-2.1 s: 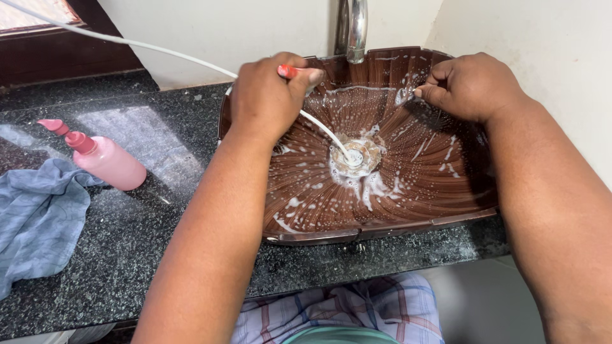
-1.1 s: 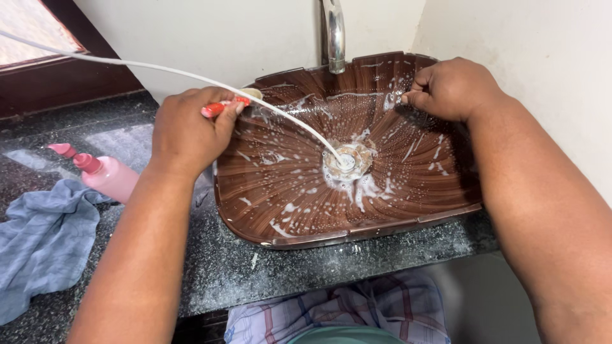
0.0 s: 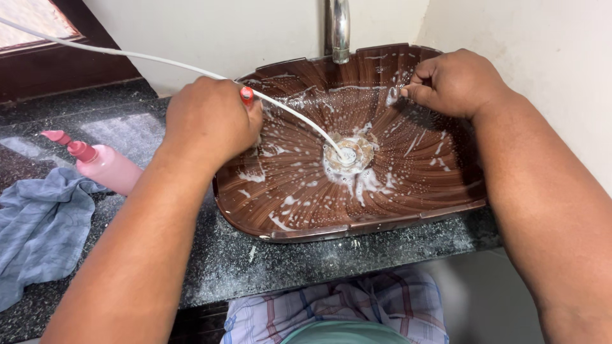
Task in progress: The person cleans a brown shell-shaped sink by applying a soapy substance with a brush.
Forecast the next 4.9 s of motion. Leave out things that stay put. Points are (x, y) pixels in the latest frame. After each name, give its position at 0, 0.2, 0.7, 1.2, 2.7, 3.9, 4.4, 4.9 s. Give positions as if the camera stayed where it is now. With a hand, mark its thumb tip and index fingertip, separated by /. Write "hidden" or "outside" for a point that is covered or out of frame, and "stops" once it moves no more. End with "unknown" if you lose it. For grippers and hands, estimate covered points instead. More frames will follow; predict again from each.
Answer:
red-handled paintbrush: (249, 99) (248, 155) (295, 181) (246, 116) (285, 157) (293, 177) (286, 178) (350, 139)
left hand: (260, 99)/(237, 105) (251, 132)/(227, 136) (304, 168)/(279, 186) (249, 116)/(239, 119) (285, 149)/(276, 160) (310, 159)/(295, 184) (299, 157)/(288, 183) (368, 125)/(341, 139)
right hand: (410, 94)/(419, 89) (410, 95)/(418, 88) (410, 94)/(420, 87) (409, 95)/(420, 89) (414, 101)/(425, 94) (417, 101)/(426, 94) (415, 102)/(426, 96) (385, 116)/(388, 108)

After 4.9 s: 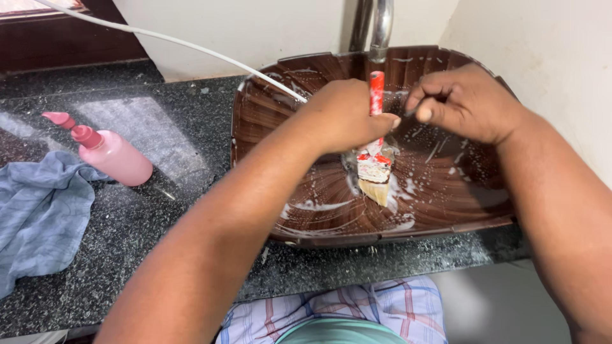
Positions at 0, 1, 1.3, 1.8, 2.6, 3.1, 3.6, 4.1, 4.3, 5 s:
red-handled paintbrush: (375, 139) (363, 117) (394, 121) (418, 89) (412, 104) (399, 103) (419, 80) (401, 95) (446, 81) (405, 77)
left hand: (396, 125)/(364, 138) (326, 64)/(324, 58) (328, 67)/(323, 62) (329, 67)/(324, 59) (329, 71)/(325, 61) (329, 69)/(324, 63) (329, 66)/(324, 61) (328, 64)/(322, 60) (327, 63)/(321, 58) (325, 58)/(319, 53)
right hand: (413, 117)/(413, 109) (356, 112)/(366, 110) (381, 105)/(408, 113) (411, 72)/(417, 77) (410, 97)/(412, 95) (397, 99)/(403, 95) (411, 80)/(423, 80) (396, 88)/(408, 93) (435, 68)/(451, 79) (407, 81)/(402, 75)

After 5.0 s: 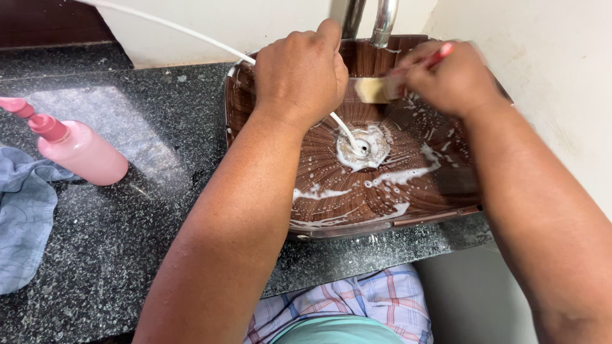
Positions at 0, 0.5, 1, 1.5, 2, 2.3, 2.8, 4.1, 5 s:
red-handled paintbrush: (404, 75) (365, 102) (357, 89) (340, 119) (407, 63) (463, 72) (446, 57) (464, 48) (471, 151)
left hand: (332, 51)/(325, 46) (318, 34)/(310, 22) (314, 30)/(307, 27) (318, 37)/(310, 31) (318, 40)/(312, 39) (316, 42)/(310, 41) (321, 45)/(313, 40) (319, 49)/(311, 43) (324, 47)/(313, 37)
right hand: (406, 79)/(400, 72) (365, 116)/(354, 101) (359, 100)/(354, 91) (336, 126)/(330, 111) (406, 78)/(405, 65) (465, 56)/(479, 62) (453, 40)/(452, 52) (455, 54)/(463, 49) (465, 134)/(454, 148)

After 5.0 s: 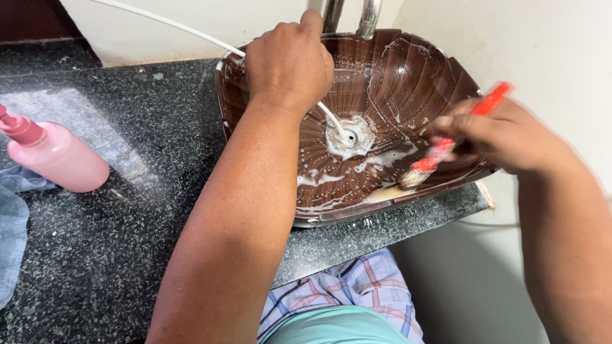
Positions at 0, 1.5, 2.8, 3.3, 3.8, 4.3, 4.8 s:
red-handled paintbrush: (454, 137) (434, 34) (427, 50) (437, 50) (448, 50) (520, 96) (494, 77)
left hand: (315, 41)/(304, 31) (320, 49)/(312, 46) stops
right hand: (449, 121)/(438, 135) (433, 31)/(439, 33) (442, 40)/(447, 42) unknown

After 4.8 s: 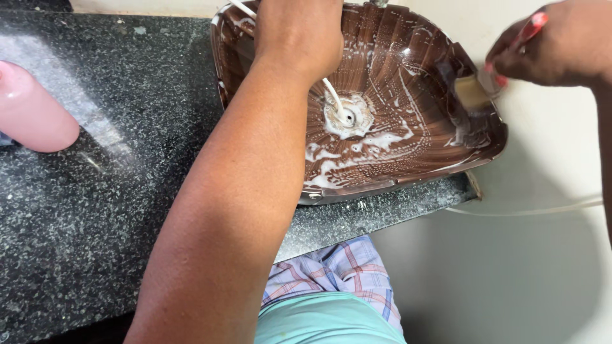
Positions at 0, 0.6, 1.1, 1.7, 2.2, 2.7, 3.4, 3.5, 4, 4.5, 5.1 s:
red-handled paintbrush: (499, 65) (517, 84) (495, 99) (439, 120) (452, 126) (438, 99) (426, 69) (430, 55) (422, 71) (446, 61) (451, 50)
left hand: (321, 24)/(327, 12) (323, 27)/(327, 13) (323, 29)/(318, 7) (326, 31)/(316, 12) (326, 31)/(316, 14) (330, 33)/(320, 11) (329, 37)/(317, 22) stops
right hand: (497, 66)/(499, 63) (509, 75)/(510, 77) (487, 93)/(481, 98) (434, 111)/(428, 106) (447, 125)/(451, 126) (443, 99)/(427, 95) (428, 56)/(421, 57) (431, 50)/(425, 54) (420, 52)/(420, 64) (445, 35)/(460, 43) (463, 25)/(473, 23)

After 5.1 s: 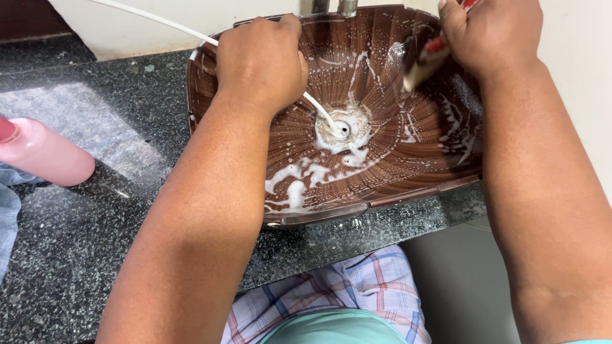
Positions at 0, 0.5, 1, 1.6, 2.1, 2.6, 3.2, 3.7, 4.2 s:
red-handled paintbrush: (442, 40) (441, 90) (478, 67) (458, 34) (497, 113) (300, 132) (376, 122) (291, 135) (265, 83)
left hand: (291, 50)/(281, 34) (292, 60)/(272, 33) (280, 49)/(278, 32) (283, 46)/(276, 30) (284, 48)/(275, 28) (275, 32)/(261, 18) (279, 25)/(261, 18) outside (135, 63)/(121, 57)
right hand: (452, 11)/(466, 7) (436, 72)/(450, 88) (468, 51)/(483, 59) (455, 37)/(468, 30) (491, 97)/(504, 103) (287, 143)/(297, 150) (360, 134)/(362, 128) (290, 139)/(272, 139) (258, 110)/(243, 85)

